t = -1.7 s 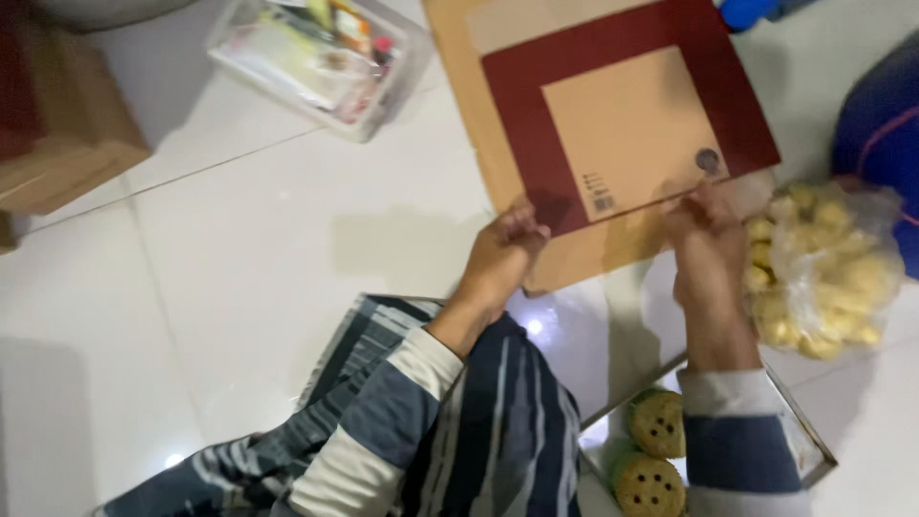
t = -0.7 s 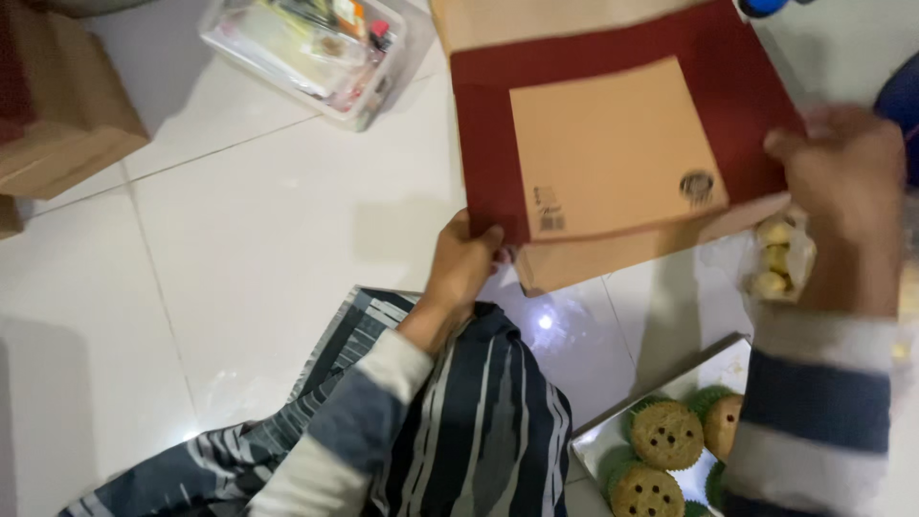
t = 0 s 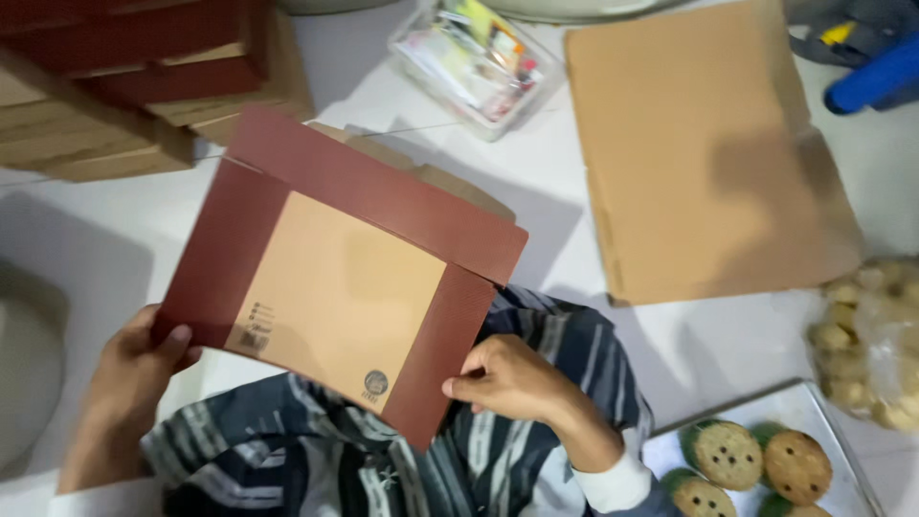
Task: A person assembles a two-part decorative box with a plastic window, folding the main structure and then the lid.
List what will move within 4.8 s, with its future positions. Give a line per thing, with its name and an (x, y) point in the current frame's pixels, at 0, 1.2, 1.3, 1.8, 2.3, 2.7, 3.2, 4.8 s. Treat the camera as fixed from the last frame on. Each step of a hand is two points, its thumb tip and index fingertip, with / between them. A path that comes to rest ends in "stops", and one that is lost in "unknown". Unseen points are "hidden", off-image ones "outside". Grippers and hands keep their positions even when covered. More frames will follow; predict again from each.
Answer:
maroon and tan cardboard box blank with plastic window: (345, 277) (262, 285) (266, 284) (285, 271) (295, 255) (303, 256) (324, 243) (342, 266)
left hand: (188, 333)/(195, 310) (109, 277)/(188, 265) (52, 282)/(141, 245) (125, 325)/(124, 298) (112, 317)/(122, 303) (61, 281)/(72, 283) (347, 299)/(330, 250) (351, 291)/(348, 253)
right hand: (452, 385)/(476, 400) (330, 402)/(339, 407) (337, 400)/(337, 403) (317, 364)/(297, 330) (451, 232)/(502, 207) (468, 237)/(493, 210) (479, 213)/(431, 218) (358, 259)/(342, 218)

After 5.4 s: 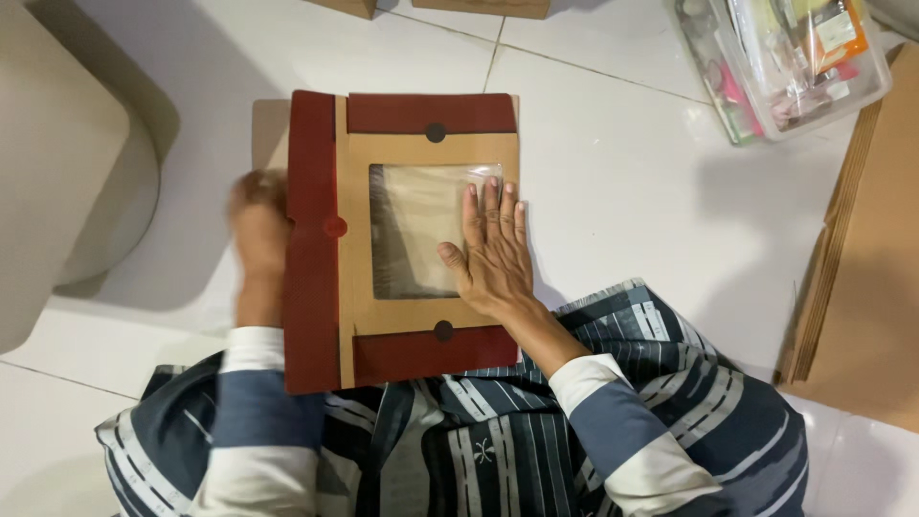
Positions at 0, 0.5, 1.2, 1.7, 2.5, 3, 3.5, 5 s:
maroon and tan cardboard box blank with plastic window: (409, 237) (386, 205) (381, 205) (380, 206) (379, 208) (381, 207) (394, 207) (421, 203)
left hand: (282, 199)/(280, 167) (503, 326)/(499, 272) (519, 346)/(500, 267) (517, 351)/(501, 269) (522, 355)/(507, 264) (514, 336)/(503, 267) (318, 225)/(281, 210) (506, 321)/(509, 254)
right hand: (438, 249)/(470, 188) (482, 193)/(505, 139) (515, 252)/(510, 245) (506, 193)/(507, 189) (490, 110)/(494, 109) (513, 216)/(515, 212) (508, 277)/(525, 246) (622, 214)/(663, 198)

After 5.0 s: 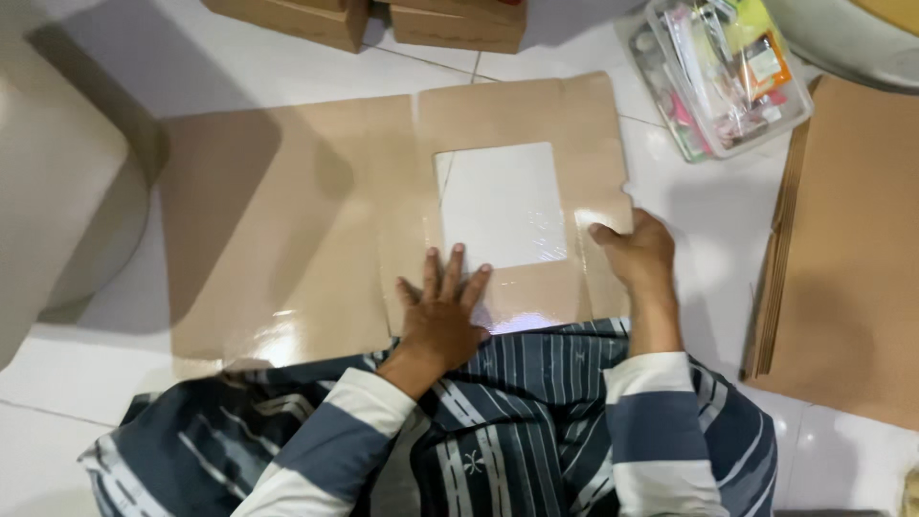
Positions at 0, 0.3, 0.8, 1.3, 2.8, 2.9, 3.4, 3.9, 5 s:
maroon and tan cardboard box blank with plastic window: (402, 223) (393, 226) (384, 230) (385, 224) (379, 227) (380, 229) (381, 228) (384, 229) (394, 240)
left hand: (487, 332)/(487, 268) (467, 328)/(467, 277) (512, 267)/(508, 227) (556, 221)/(553, 180) (559, 263)/(545, 165) (558, 263)/(545, 165) (558, 265)/(540, 162) (561, 264)/(540, 160) (527, 303)/(537, 244)
right hand: (591, 229)/(627, 214) (586, 207)/(614, 200) (577, 211)/(617, 201) (547, 238)/(567, 184) (575, 246)/(569, 237) (572, 232)/(565, 224) (556, 160)/(556, 153) (529, 101)/(550, 106) (585, 139)/(580, 78)

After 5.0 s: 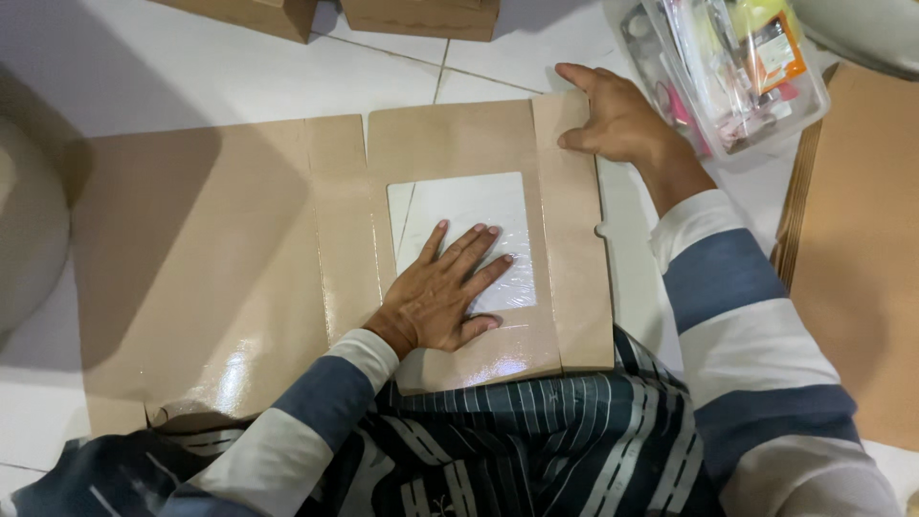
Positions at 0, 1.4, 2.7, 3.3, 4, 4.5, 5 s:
left hand: (501, 327)/(513, 260) (499, 326)/(510, 261) (498, 323)/(510, 261) (490, 293)/(479, 224) stops
right hand: (566, 141)/(561, 70) (548, 209)/(582, 152) (468, 159)/(465, 143) (495, 214)/(468, 192) (545, 154)/(539, 163) (520, 159)/(524, 162) (476, 162)/(476, 170)

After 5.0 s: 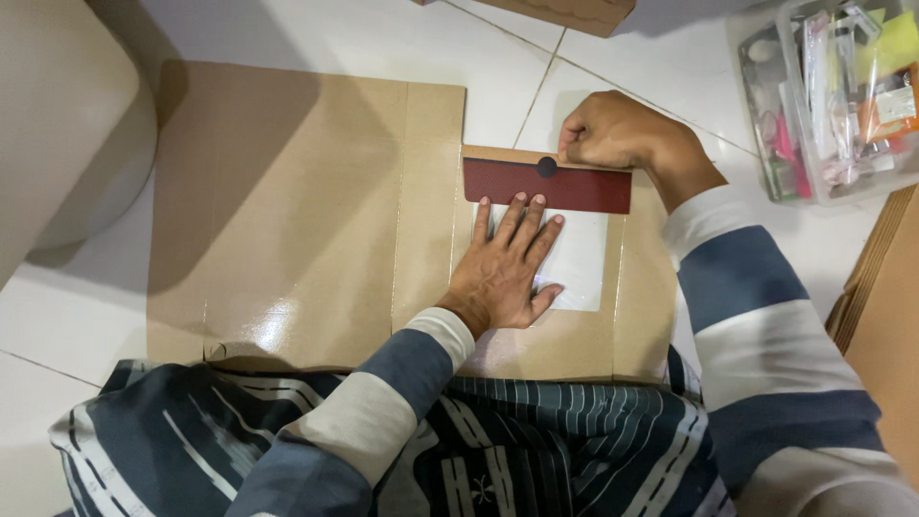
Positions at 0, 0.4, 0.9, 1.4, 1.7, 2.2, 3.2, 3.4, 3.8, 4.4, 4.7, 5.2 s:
maroon and tan cardboard box blank with plastic window: (425, 227) (428, 227) (424, 227) (426, 227) (426, 192) (447, 166) (427, 185) stops
left hand: (562, 290)/(560, 217) (563, 291)/(560, 216) (560, 290)/(558, 217) (562, 285)/(560, 214) (554, 258)/(561, 190) (574, 264)/(625, 213) (601, 309)/(621, 285) (601, 311)/(615, 287) (584, 323)/(626, 281) (509, 359)/(524, 278) (532, 316)/(540, 295) (530, 312)/(527, 287)
right hand: (570, 156)/(566, 165) (542, 152)/(536, 158) (490, 142)/(478, 155) (528, 164)/(532, 158) (667, 310)/(692, 286) (663, 344)/(655, 263) (641, 283)/(674, 252) (637, 288)/(677, 249) (663, 290)/(687, 270) (604, 316)/(634, 292) (604, 312)/(597, 289) (595, 310)/(596, 292)

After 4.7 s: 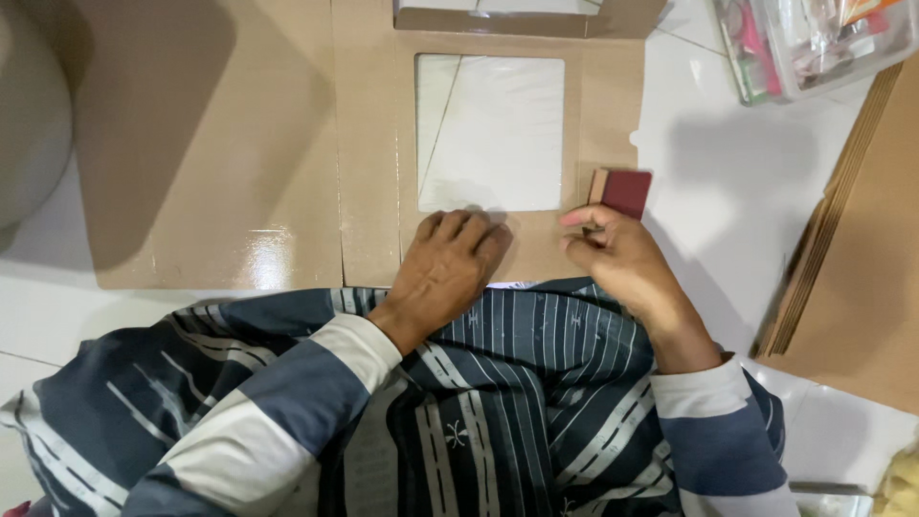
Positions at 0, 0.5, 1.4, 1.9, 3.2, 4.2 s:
maroon and tan cardboard box blank with plastic window: (366, 132) (367, 131) (364, 128) (367, 128) (418, 112) (438, 118)
left hand: (495, 256)/(502, 234) (493, 253)/(489, 228) (453, 228)/(425, 144) (453, 229)/(416, 142) (467, 216)/(449, 130) (436, 187)/(443, 158)
right hand: (569, 244)/(563, 223) (560, 244)/(561, 226) (519, 221)/(544, 209) (517, 224)/(541, 211) (537, 198)/(566, 145) (480, 260)/(494, 225)

